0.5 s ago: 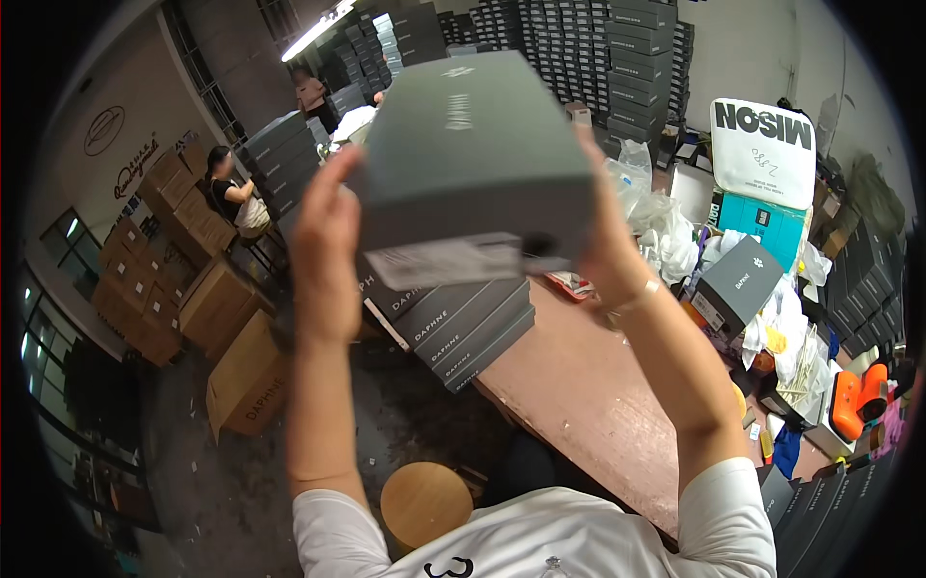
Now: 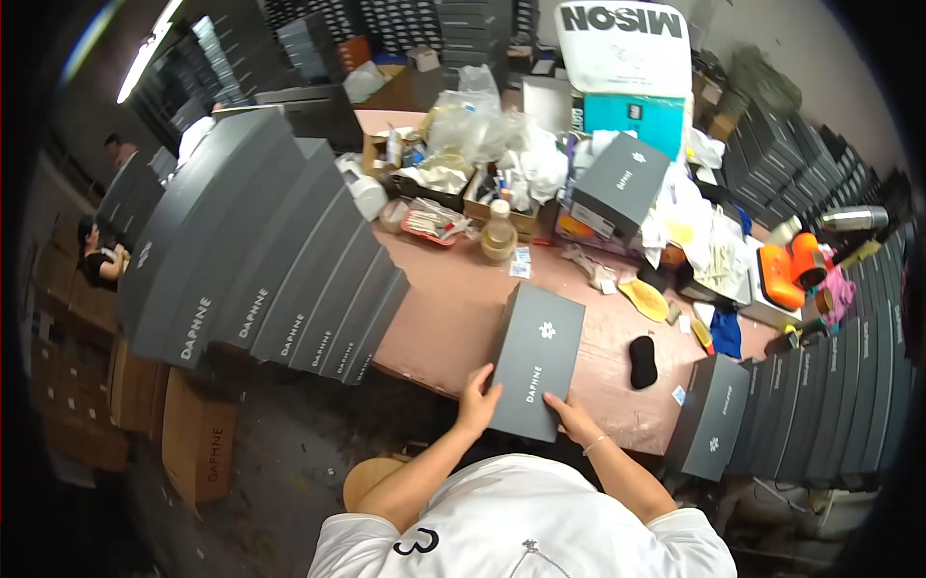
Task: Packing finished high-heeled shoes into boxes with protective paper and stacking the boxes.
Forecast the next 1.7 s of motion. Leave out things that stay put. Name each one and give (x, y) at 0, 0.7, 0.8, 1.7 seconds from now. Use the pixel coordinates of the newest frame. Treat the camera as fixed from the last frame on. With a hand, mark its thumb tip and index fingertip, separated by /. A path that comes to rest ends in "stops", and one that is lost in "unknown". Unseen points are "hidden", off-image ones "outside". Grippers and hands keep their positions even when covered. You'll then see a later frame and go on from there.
dark gray DAPHNE shoebox: (537, 361) (553, 362) (527, 352) (465, 339)
left hand: (497, 384)/(485, 365) (491, 394)/(491, 391) (458, 399)/(460, 396) (481, 440)/(468, 433)
right hand: (546, 394)/(548, 385) (576, 377)/(576, 376) (547, 375)/(547, 372) (493, 193)/(496, 191)

